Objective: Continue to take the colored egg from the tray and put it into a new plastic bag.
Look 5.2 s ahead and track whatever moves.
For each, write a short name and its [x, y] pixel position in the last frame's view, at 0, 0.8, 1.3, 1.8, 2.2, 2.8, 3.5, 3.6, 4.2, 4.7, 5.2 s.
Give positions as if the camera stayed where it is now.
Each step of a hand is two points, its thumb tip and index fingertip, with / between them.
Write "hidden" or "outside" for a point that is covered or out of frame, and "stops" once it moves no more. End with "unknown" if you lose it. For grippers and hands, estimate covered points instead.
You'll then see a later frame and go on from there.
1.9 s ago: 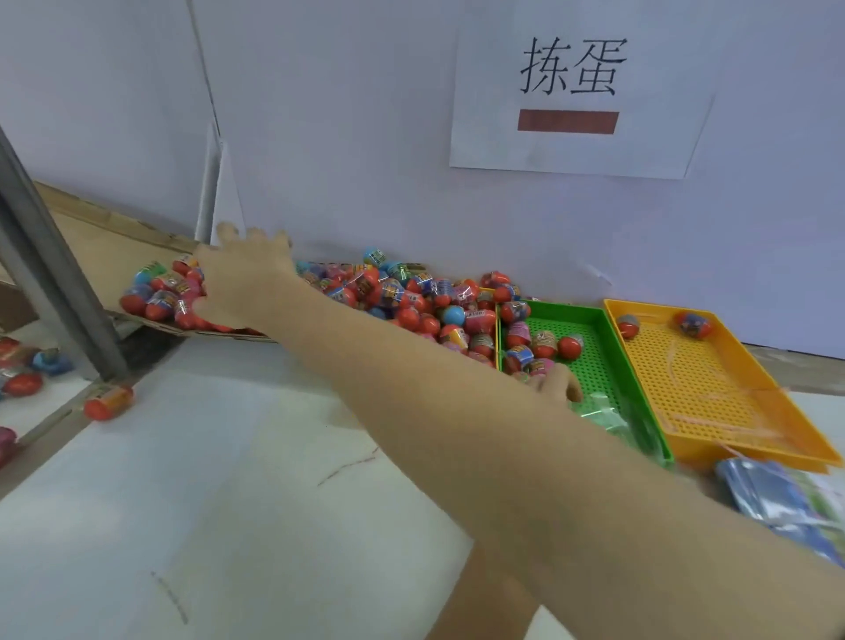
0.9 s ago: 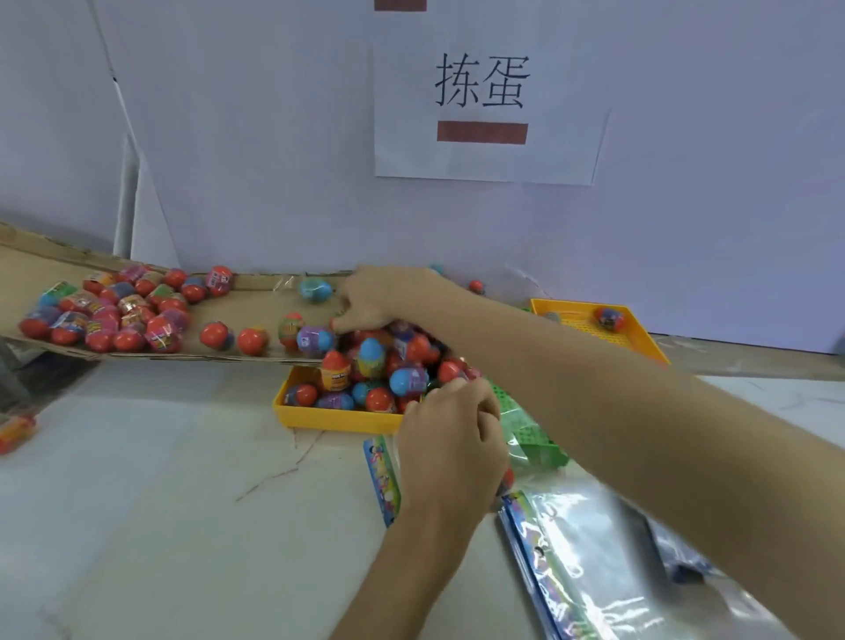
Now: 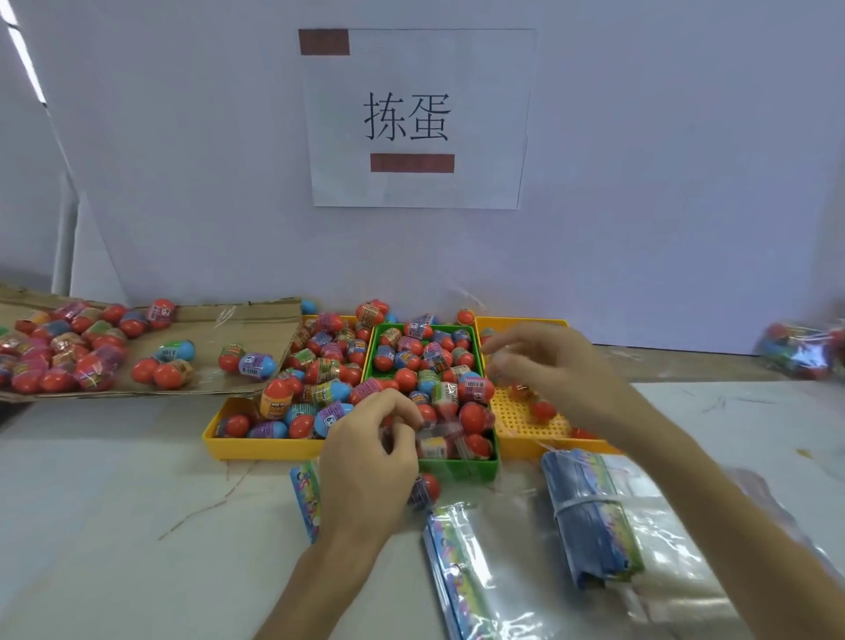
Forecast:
clear plastic bag with colorful header: [403, 468] [421, 445] [437, 447] [438, 454] [437, 457] [435, 465] [424, 484] [424, 482] [433, 471] [443, 468] [457, 465]
left hand: [397, 422]/[423, 425] [393, 405]/[422, 403] [402, 403]/[433, 402] [406, 407]/[442, 404] [407, 405]/[435, 402] [412, 401]/[430, 394] [427, 415]/[443, 422] [423, 409]/[441, 413] [419, 405]/[437, 402] [447, 419]/[437, 384] [463, 446]/[459, 406]
right hand: [491, 354]/[478, 351] [493, 398]/[492, 373] [465, 415]/[476, 405] [463, 413]/[472, 418] [435, 439]/[463, 419] [448, 437]/[456, 414] [441, 450]/[448, 425] [441, 444]/[447, 426] [443, 443]/[438, 427] [456, 429]/[455, 430] [475, 419]/[462, 424]

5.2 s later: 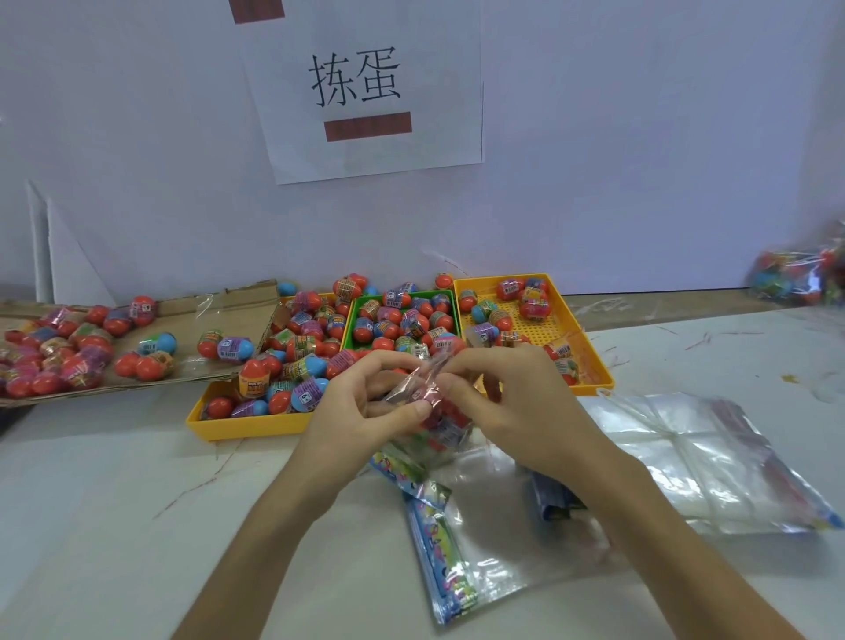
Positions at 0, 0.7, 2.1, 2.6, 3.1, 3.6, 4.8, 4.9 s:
clear plastic bag with colorful header: [425, 422] [395, 420] [418, 388] [406, 375] [426, 383] [429, 381] [448, 400] [444, 400]
red toy egg with tan wrapper: [523, 358] [523, 358] [523, 358] [534, 354] [567, 309] [506, 272] [475, 387] [473, 385]
red toy egg with printed wrapper: hidden hidden hidden hidden [575, 335] [534, 345] [428, 386] [423, 387]
left hand: [430, 403]/[424, 366] [362, 344]/[446, 363] [417, 394]/[431, 363] [395, 387]/[421, 356] [444, 417]/[441, 366] [446, 424]/[441, 368] [462, 408]/[465, 370] [457, 400]/[464, 363]
right hand: [438, 376]/[427, 382] [436, 390]/[442, 386] [524, 309]/[521, 300] [539, 361]/[537, 338] [548, 337]/[544, 304] [543, 319]/[492, 277] [471, 326]/[440, 353] [463, 339]/[435, 354]

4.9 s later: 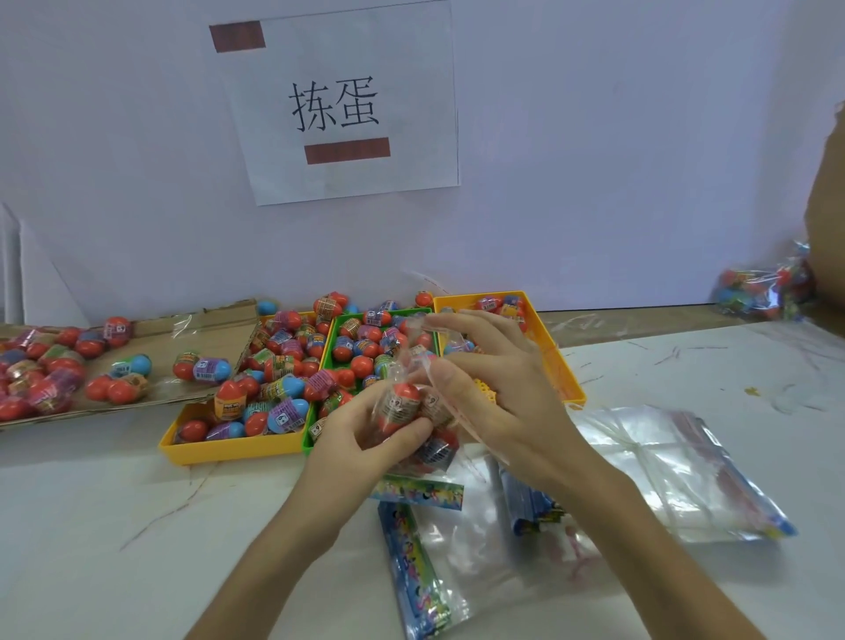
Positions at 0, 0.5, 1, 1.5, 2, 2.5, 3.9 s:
clear plastic bag with colorful header: [417, 420] [397, 401] [404, 402] [404, 403] [401, 401] [400, 401] [392, 397]
red toy egg with tan wrapper: [436, 408] [414, 386] [421, 394] [423, 396] [420, 394] [419, 394] [407, 399]
red toy egg with printed wrapper: [397, 406] [373, 391] [383, 393] [384, 395] [381, 393] [380, 394] [366, 398]
left hand: [430, 420]/[437, 383] [394, 393]/[403, 368] [403, 399]/[413, 383] [405, 399]/[414, 382] [402, 396]/[413, 381] [401, 396]/[411, 379] [387, 394]/[393, 378]
right hand: [435, 360]/[409, 375] [501, 336]/[491, 319] [590, 300]/[579, 275] [581, 304]/[579, 269] [599, 340]/[576, 300] [596, 344]/[574, 258] [411, 384]/[420, 367]

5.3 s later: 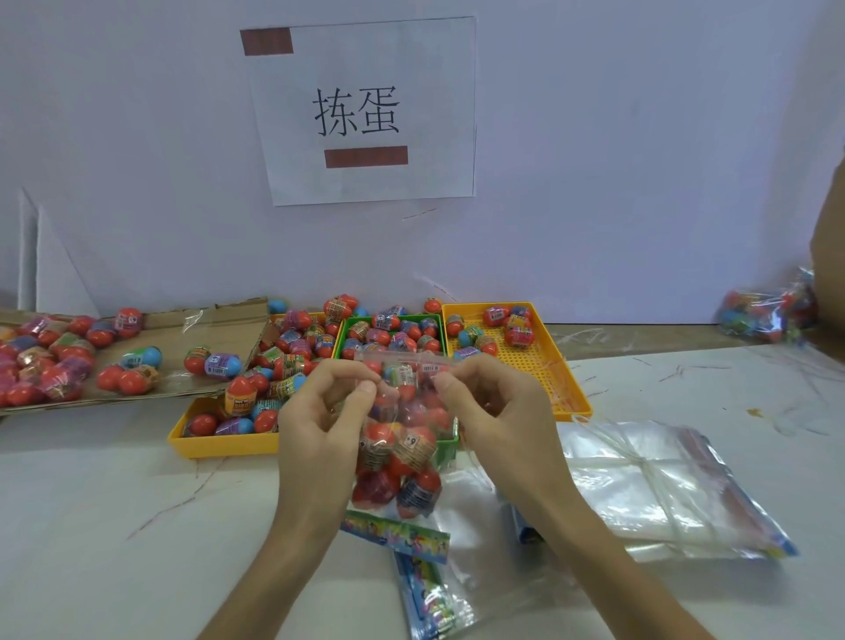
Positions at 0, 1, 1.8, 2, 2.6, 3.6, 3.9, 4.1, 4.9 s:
clear plastic bag with colorful header: [397, 449] [421, 482] [424, 511] [425, 518] [424, 483] [405, 462] stops
red toy egg with tan wrapper: [415, 447] [441, 474] [441, 493] [441, 498] [444, 472] [420, 450] [422, 450] [423, 450] [423, 458]
red toy egg with printed wrapper: [378, 445] [407, 474] [409, 499] [410, 504] [404, 475] [382, 453] [384, 453] [383, 453] [384, 463]
thin clear adhesive backing strip: hidden hidden hidden hidden [469, 379] [563, 367] [555, 362] [549, 359] [670, 338]
left hand: [367, 380]/[382, 381] [411, 403]/[421, 403] [421, 415]/[427, 428] [420, 420]/[424, 436] [391, 397]/[400, 410] [353, 380]/[370, 384] [356, 380]/[372, 388] [356, 381]/[373, 387] [362, 386]/[376, 393]
right hand: [436, 376]/[438, 397] [429, 396]/[424, 389] [424, 403]/[417, 407] [423, 409]/[419, 416] [497, 347]/[496, 365] [622, 307]/[586, 284] [584, 328]/[580, 302] [600, 317]/[577, 292] [541, 340]/[535, 324]

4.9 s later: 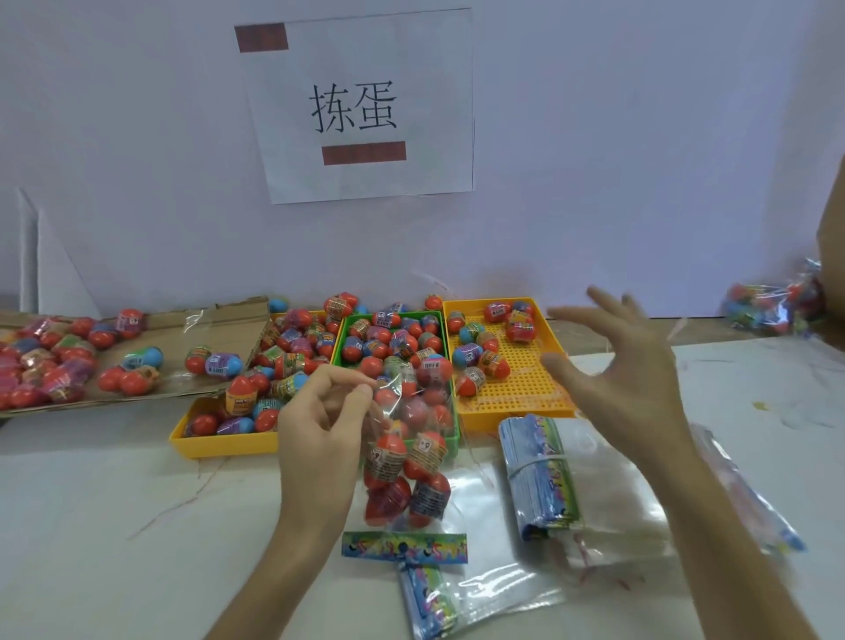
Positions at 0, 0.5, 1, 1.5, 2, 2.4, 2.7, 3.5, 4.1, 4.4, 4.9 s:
clear plastic bag with colorful header: [407, 466] [408, 465] [429, 456] [444, 433] [427, 431] [448, 427] [436, 433] [444, 461] [438, 466] [446, 472] [450, 472]
red toy egg with tan wrapper: [424, 455] [426, 454] [443, 435] [457, 411] [441, 412] [457, 400] [444, 408] [447, 428] [437, 433] [442, 433] [450, 428]
red toy egg with printed wrapper: [384, 461] [387, 461] [403, 448] [419, 418] [404, 414] [421, 411] [410, 415] [407, 440] [397, 442] [402, 445] [410, 439]
left hand: [362, 384]/[376, 391] [363, 383]/[379, 391] [374, 379]/[385, 378] [394, 384]/[402, 369] [382, 383]/[385, 381] [413, 395]/[426, 385] [401, 395]/[414, 387] [402, 420]/[383, 443] [384, 417]/[357, 436] [400, 415]/[371, 442] [377, 415]/[386, 429]
right hand: [542, 335]/[535, 319] [533, 328]/[506, 313] [436, 395]/[436, 402] [467, 368]/[458, 375] [456, 380]/[452, 374] [470, 373]/[463, 363] [461, 382]/[449, 378] [460, 395]/[466, 408] [462, 393]/[439, 403] [466, 401]/[471, 418] [473, 408]/[487, 421]

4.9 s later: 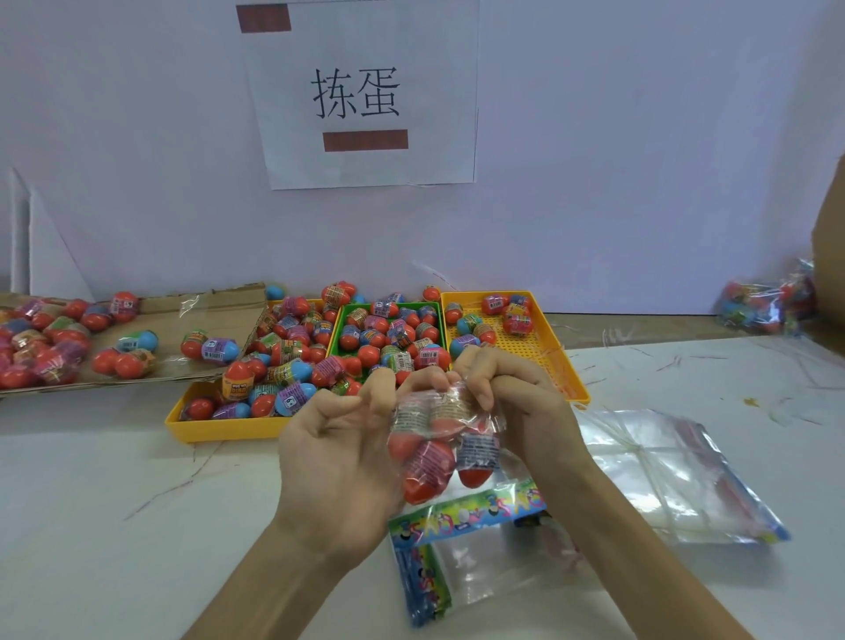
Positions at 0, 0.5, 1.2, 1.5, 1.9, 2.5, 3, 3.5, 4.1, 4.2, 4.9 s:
clear plastic bag with colorful header: [449, 458] [434, 446] [412, 425] [430, 401] [414, 384] [410, 390] [408, 392] [406, 383] [417, 413] [419, 414] [416, 430]
red toy egg with tan wrapper: [449, 414] [429, 404] [411, 390] hidden hidden hidden hidden hidden hidden hidden hidden
red toy egg with printed wrapper: [409, 425] [392, 411] [378, 394] hidden hidden hidden hidden hidden hidden hidden hidden
left hand: [378, 400]/[386, 414] [401, 444]/[409, 378] [377, 443]/[398, 333] [410, 412]/[420, 367] [391, 389]/[377, 360] [418, 399]/[377, 355] [416, 400]/[405, 362] [421, 388]/[410, 356] [428, 393]/[434, 380] [433, 392]/[437, 389] [424, 391]/[449, 388]
right hand: [472, 396]/[486, 409] [437, 403]/[449, 394] [460, 412]/[435, 379] [473, 377]/[458, 359] [452, 362]/[456, 372] [449, 366]/[460, 383] [442, 384]/[441, 374] [443, 375]/[430, 355] [441, 385]/[438, 366] [446, 382]/[438, 377] [428, 397]/[420, 386]

